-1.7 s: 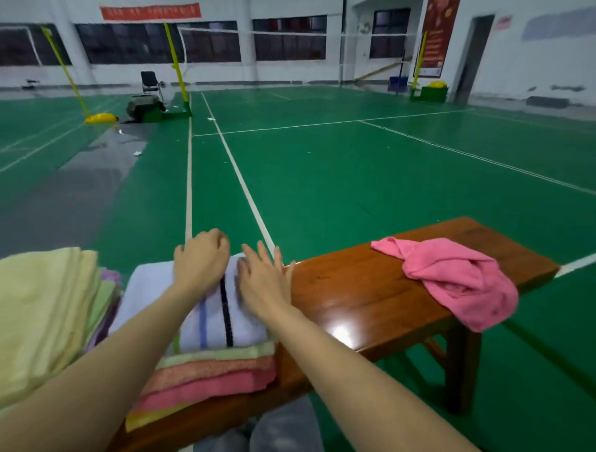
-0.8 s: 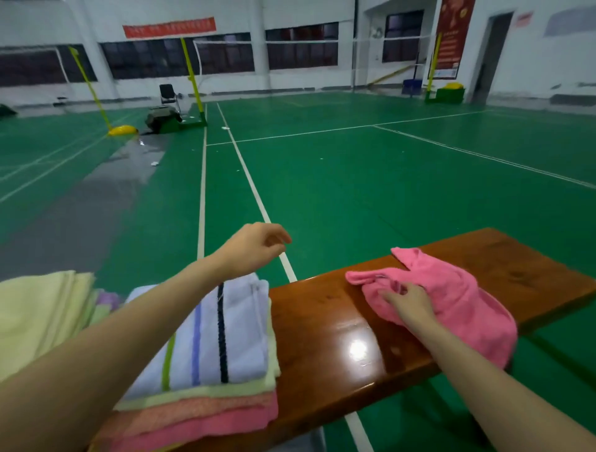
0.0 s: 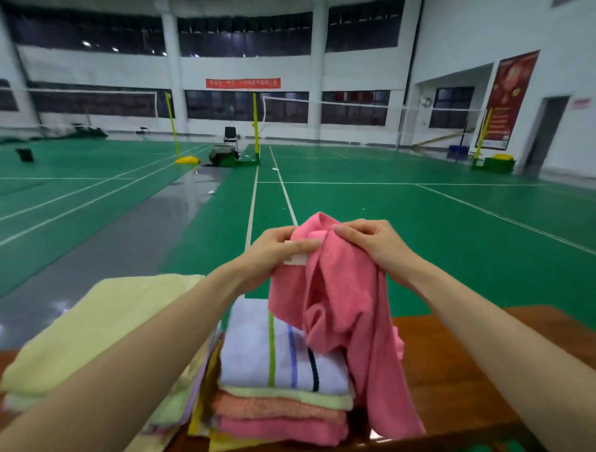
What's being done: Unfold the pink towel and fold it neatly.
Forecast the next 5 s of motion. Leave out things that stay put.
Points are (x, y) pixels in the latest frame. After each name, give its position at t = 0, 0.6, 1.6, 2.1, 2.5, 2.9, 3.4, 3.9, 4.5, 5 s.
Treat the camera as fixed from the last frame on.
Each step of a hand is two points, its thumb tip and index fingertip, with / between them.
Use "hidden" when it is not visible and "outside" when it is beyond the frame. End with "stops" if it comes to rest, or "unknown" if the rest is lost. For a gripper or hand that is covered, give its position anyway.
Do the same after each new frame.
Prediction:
pink towel: (343, 303) (334, 342) (333, 340) (323, 332) (318, 327) (328, 341) (331, 354) (320, 291) (331, 188) (298, 159)
left hand: (324, 251)/(321, 247) (300, 279)/(297, 256) (321, 271)/(325, 272) (252, 239)/(254, 238) (221, 242)/(217, 245) (258, 223)/(260, 243) (288, 221)/(319, 233) (282, 167)/(300, 182) outside outside
right hand: (332, 228)/(327, 225) (343, 237)/(342, 238) (328, 247)/(322, 243) (386, 332)/(380, 332) (421, 340)/(411, 329) (375, 268)/(349, 240) (294, 230)/(319, 256) (315, 237)/(323, 235) (415, 199)/(417, 187) (437, 63)/(455, 56)

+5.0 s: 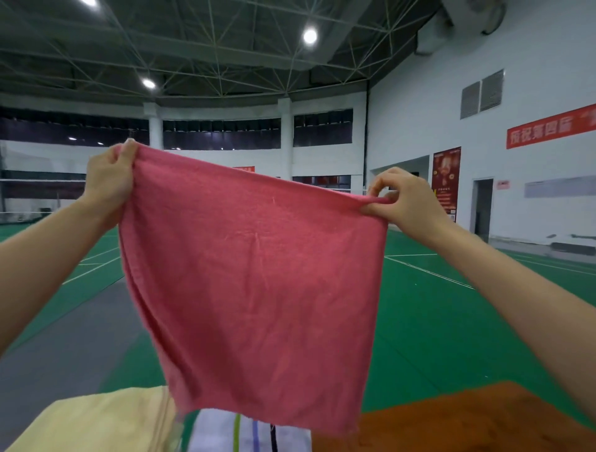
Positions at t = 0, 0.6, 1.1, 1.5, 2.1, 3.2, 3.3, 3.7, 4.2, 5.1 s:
pink towel: (255, 291) (233, 308) (248, 314) (255, 299) (233, 324) (267, 338) (263, 341) (273, 313) (310, 317) (262, 294)
left hand: (133, 137)/(151, 155) (116, 178)/(122, 189) (146, 167)/(157, 182) (148, 176)/(165, 193) (143, 177)/(154, 181) (257, 221)/(286, 232) (251, 214)/(288, 227) (264, 214)/(255, 192) (241, 259)/(279, 232) (235, 186)/(238, 176)
right hand: (357, 205)/(368, 201) (323, 210)/(330, 221) (358, 221)/(355, 222) (365, 201)/(364, 196) (361, 266)/(363, 261) (269, 202)/(268, 227) (252, 216)/(260, 235) (293, 208)/(289, 212) (316, 204)/(317, 214) (328, 196)/(328, 202)

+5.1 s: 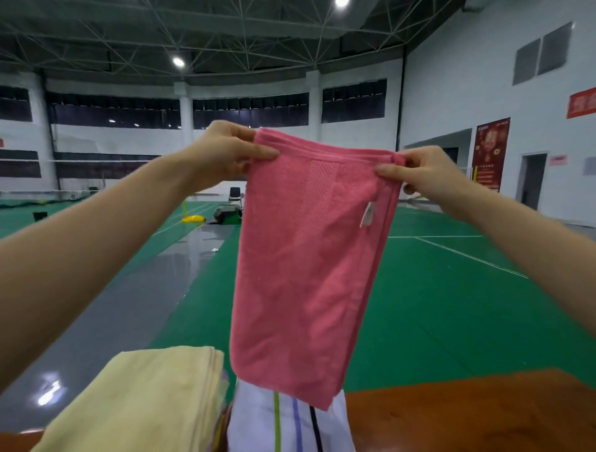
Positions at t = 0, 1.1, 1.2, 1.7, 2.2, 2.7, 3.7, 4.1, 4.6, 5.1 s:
pink towel: (307, 266) (284, 386) (285, 410) (292, 432) (289, 440) (291, 444) (299, 445) stops
left hand: (278, 157)/(281, 147) (241, 336)/(246, 331) (233, 403)/(244, 393) (288, 370)/(287, 352) (281, 379)/(280, 359) (284, 380)/(282, 361) (291, 355)/(287, 372) (286, 359)/(286, 386) (282, 365)/(284, 376) (290, 361)/(288, 384)
right hand: (373, 168)/(372, 175) (335, 343)/(336, 344) (342, 396)/(338, 390) (301, 374)/(295, 360) (298, 386)/(298, 367) (300, 388)/(300, 368) (305, 332)/(299, 360) (291, 344)/(307, 384) (289, 342)/(290, 366) (303, 373)/(312, 380)

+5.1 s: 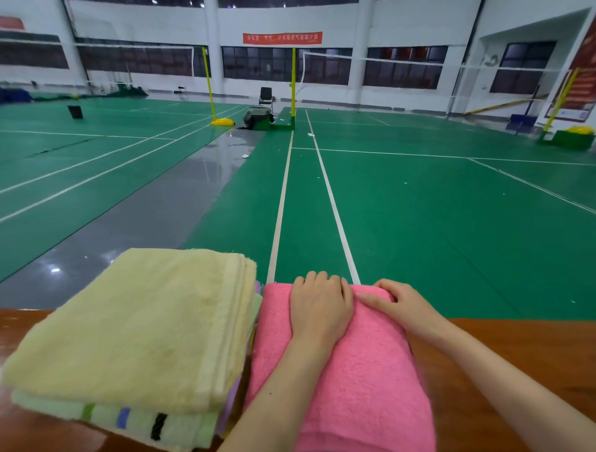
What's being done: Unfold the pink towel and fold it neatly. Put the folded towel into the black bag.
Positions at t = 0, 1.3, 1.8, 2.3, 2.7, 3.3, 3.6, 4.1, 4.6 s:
pink towel: (343, 368) (332, 346) (330, 325) (332, 316) (321, 317) (323, 314) (327, 314) (335, 316) (394, 271)
stack of striped light blue, green and orange towels: outside outside outside outside outside (447, 401) (447, 422) (321, 406) (495, 345)
left hand: (339, 279)/(334, 304) outside/(399, 336) (374, 390)/(394, 329) (368, 360)/(379, 323) (350, 392)/(358, 290) (316, 418)/(322, 329) (328, 412)/(334, 333) (342, 288)/(358, 275) (440, 229)/(439, 216)
right hand: (354, 294)/(364, 303) (402, 324)/(386, 371) (442, 334)/(413, 380) (428, 360)/(386, 387) (376, 325)/(353, 320) (352, 295)/(350, 319) unknown

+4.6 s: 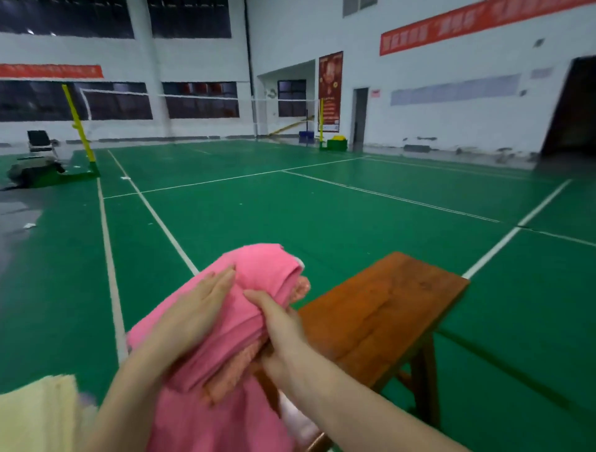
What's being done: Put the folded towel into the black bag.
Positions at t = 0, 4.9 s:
pink towel: (228, 308) outside
stack of striped light blue, green and orange towels: (244, 359) outside

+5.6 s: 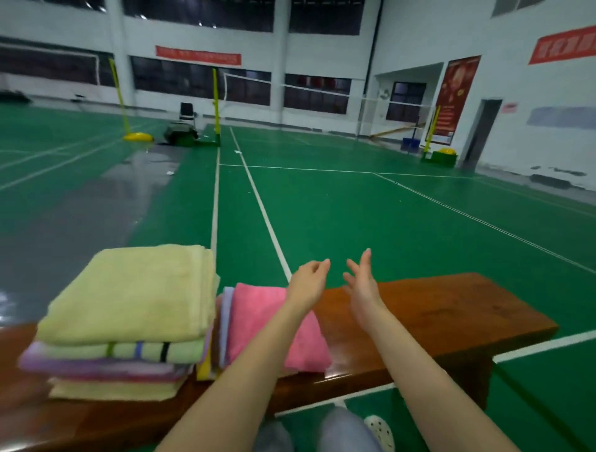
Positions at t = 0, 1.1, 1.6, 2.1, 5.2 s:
left hand: (328, 261)/(325, 273) (278, 372)/(285, 308) (277, 351)/(277, 294) (293, 283)/(289, 287) unknown
right hand: (364, 252)/(348, 258) (292, 317)/(295, 335) (278, 312)/(275, 317) (299, 315)/(289, 327) unknown

